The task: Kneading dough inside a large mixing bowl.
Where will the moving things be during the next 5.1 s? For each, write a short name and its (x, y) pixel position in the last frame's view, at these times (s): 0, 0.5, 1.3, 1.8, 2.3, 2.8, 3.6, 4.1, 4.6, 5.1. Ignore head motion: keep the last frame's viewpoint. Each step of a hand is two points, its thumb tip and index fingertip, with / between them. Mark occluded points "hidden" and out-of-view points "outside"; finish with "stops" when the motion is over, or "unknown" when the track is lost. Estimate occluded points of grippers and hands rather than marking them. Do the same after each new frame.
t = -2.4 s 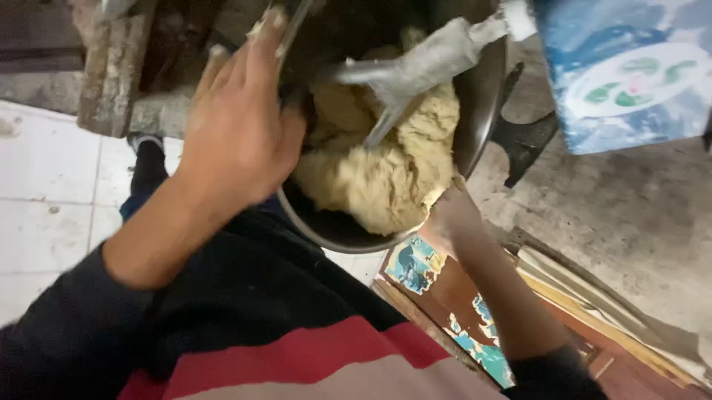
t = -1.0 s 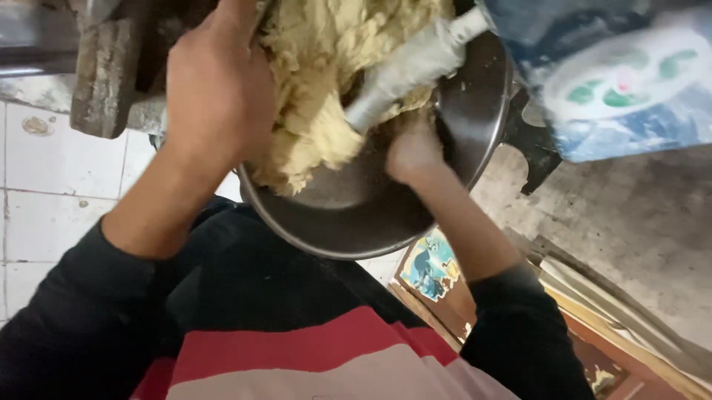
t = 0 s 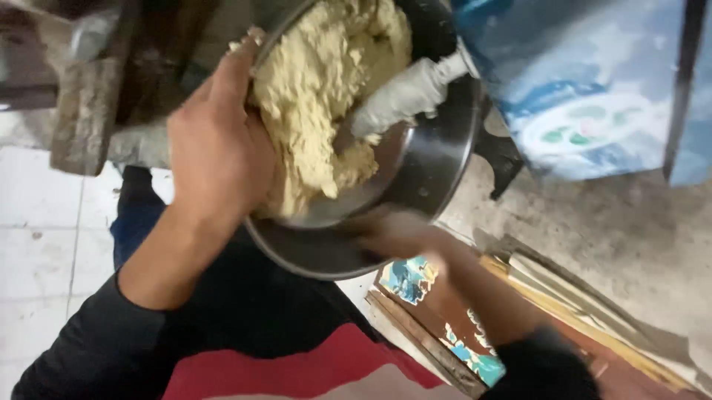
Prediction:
pale yellow dough: (323, 100) (300, 114) (312, 154) (375, 167) (378, 151) (346, 163) (339, 190) (397, 151) (367, 147) (371, 177)
left hand: (238, 94)/(233, 44) (225, 131)/(224, 72) (310, 212)/(312, 177) (394, 206)/(389, 186) (422, 217)/(421, 216) (338, 181)/(341, 124) (349, 281)/(355, 206) (411, 173)/(426, 125) (309, 252)/(357, 193) (364, 192)/(365, 102)
right hand: (359, 243)/(344, 219) (389, 249)/(375, 240) (326, 244)/(310, 224) (446, 193)/(440, 170) (441, 141)/(416, 145) (443, 124)/(440, 111) (361, 283)/(358, 255) (432, 238)/(437, 212) (384, 197)/(384, 200) (437, 148)/(416, 145)

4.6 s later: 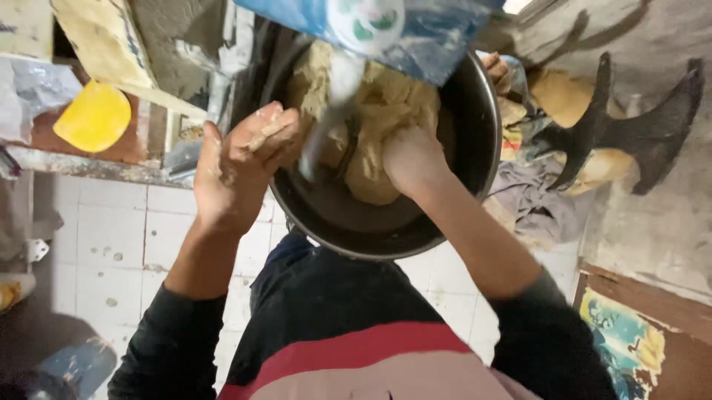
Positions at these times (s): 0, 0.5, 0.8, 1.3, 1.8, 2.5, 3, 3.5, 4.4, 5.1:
pale yellow dough: (373, 122) (350, 131) (340, 125) (328, 136) (310, 153) (323, 173) (387, 115) (323, 127) (299, 127) (384, 106)
left hand: (206, 124)/(274, 112) (283, 112)/(271, 58) (291, 95)/(286, 53) (316, 119)/(279, 57) (316, 115)/(262, 60) (343, 258)/(300, 190) (399, 143)/(381, 93) (289, 106)/(262, 60) (320, 158)/(273, 121) (427, 134)/(401, 81)
right hand: (406, 163)/(409, 167) (432, 98)/(426, 109) (397, 128)/(406, 117) (414, 88)/(408, 86) (390, 130)/(383, 112) (393, 175)/(389, 150) (450, 138)/(437, 133) (383, 138)/(380, 136) (343, 216)/(333, 195) (414, 187)/(427, 177)

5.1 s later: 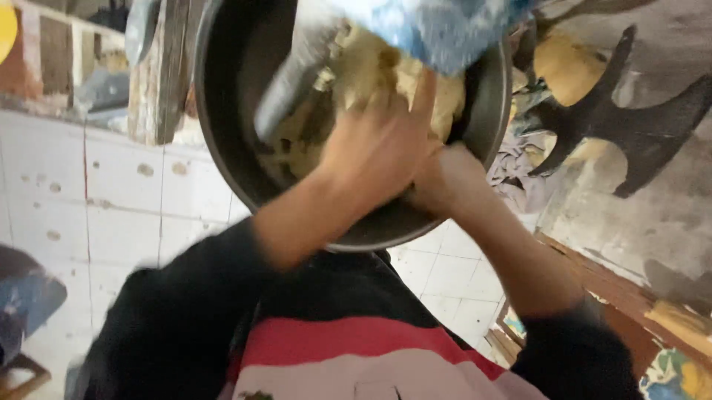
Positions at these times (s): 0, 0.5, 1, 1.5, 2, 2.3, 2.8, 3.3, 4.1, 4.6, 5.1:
pale yellow dough: (389, 89) (316, 93) (313, 101) (323, 96) (301, 99) (330, 125) (374, 89) (358, 92) (292, 101) (292, 105) (334, 143)
left hand: (436, 142)/(420, 68) (267, 78)/(232, 5) (303, 47)/outside (281, 50)/outside (297, 135)/(198, 35) (373, 236)/(328, 146) (434, 204)/(441, 149) (278, 68)/(264, 14) (266, 64)/outside (261, 116)/(167, 36) (383, 235)/(372, 165)
right hand: (403, 189)/(420, 179) (383, 77)/(389, 54) (415, 77)/(383, 82) (334, 177)/(327, 162) (388, 178)/(381, 152) (346, 229)/(331, 199) (393, 88)/(398, 70) (403, 60)/(402, 53) (384, 121)/(371, 106) (380, 220)/(380, 217) (422, 191)/(426, 171)

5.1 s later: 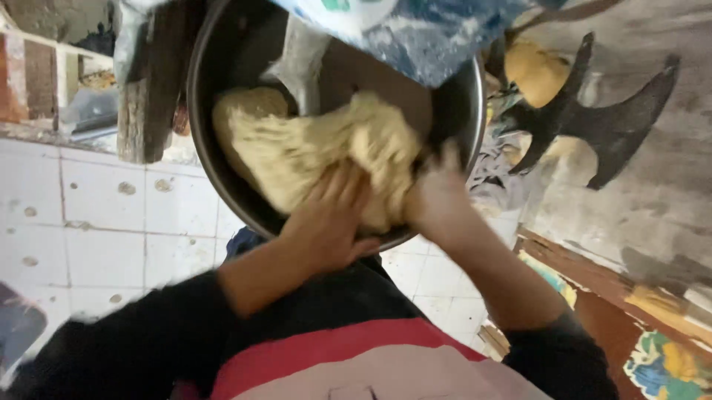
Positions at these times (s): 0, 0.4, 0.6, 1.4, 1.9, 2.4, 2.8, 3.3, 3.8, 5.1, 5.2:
pale yellow dough: (320, 153) (392, 121) (347, 125) (246, 97) (268, 105) (302, 154) (361, 134) (339, 126) (312, 129) (327, 193) (360, 199)
left hand: (377, 242)/(360, 173) (404, 127)/(416, 93) (253, 141)/(250, 124) (263, 140)/(219, 52) (290, 188)/(218, 95) (381, 245)/(366, 171) (458, 132)/(437, 61) (238, 129)/(225, 96) (272, 98)/(262, 38) (359, 290)/(332, 228) (394, 276)/(376, 224)
right hand: (412, 195)/(414, 175) (409, 185)/(425, 173) (392, 123)/(396, 123) (351, 240)/(361, 213) (298, 237)/(292, 211) (389, 164)/(372, 158) (453, 183)/(441, 162) (377, 133)/(389, 132) (403, 72)/(393, 72) (402, 213)/(392, 158) (428, 187)/(438, 128)

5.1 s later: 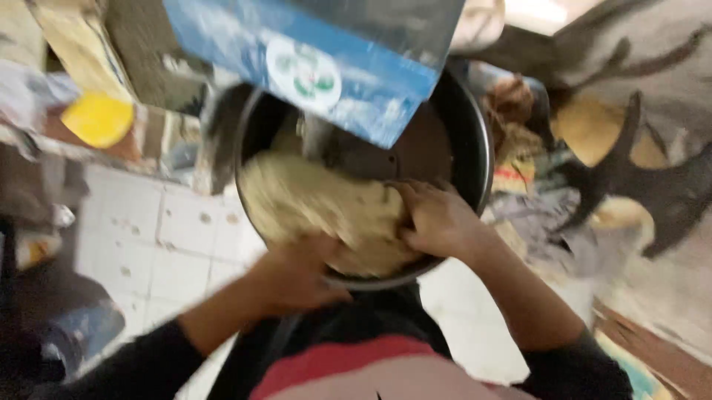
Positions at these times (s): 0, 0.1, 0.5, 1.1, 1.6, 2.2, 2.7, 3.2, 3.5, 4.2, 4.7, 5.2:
pale yellow dough: (328, 211) (358, 217) (400, 157) (297, 172) (245, 190) (334, 204) (358, 163) (287, 151) (305, 146) (298, 146) (264, 140) (234, 169)
left hand: (349, 299)/(334, 244) (389, 291)/(377, 242) (408, 174)/(398, 138) (243, 143)/(237, 104) (249, 193)/(218, 148) (368, 290)/(352, 225) (320, 248)/(308, 224) (249, 148)/(231, 150) (241, 95)/(241, 68) (201, 139)/(198, 117) (198, 140)/(207, 124) (205, 123)/(239, 107)
right hand: (398, 231)/(390, 181) (425, 208)/(423, 152) (418, 244)/(434, 230) (426, 181)/(427, 176) (340, 194)/(345, 170) (396, 240)/(416, 200) (422, 187)/(429, 141) (377, 185)/(386, 142) (377, 189)/(412, 152) (393, 127)/(397, 133) (391, 116)/(391, 116) (239, 242)/(237, 194)

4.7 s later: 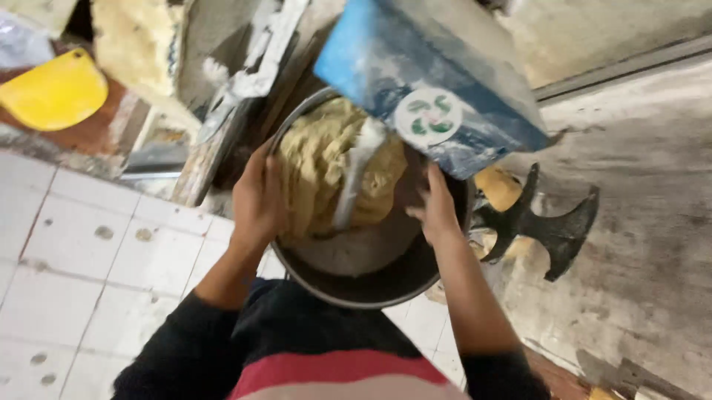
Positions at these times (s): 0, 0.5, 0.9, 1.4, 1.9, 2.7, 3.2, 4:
pale yellow dough: (334, 169) (314, 193) (343, 228) (362, 200) (353, 196) (325, 202) (319, 197) (349, 199)
left hand: (271, 158)/(271, 142) (278, 142)/(298, 131) (279, 178)/(278, 153) (271, 192)/(260, 164) (301, 127)/(310, 109) (281, 170)/(281, 151) (268, 201)/(275, 164) (282, 211)/(260, 191)
right hand: (423, 166)/(409, 163) (318, 265)/(328, 218) (380, 251)/(387, 231) (409, 179)/(424, 170) (422, 205)/(434, 192) (405, 161)/(382, 150) (317, 267)/(360, 211) (389, 229)/(392, 197)

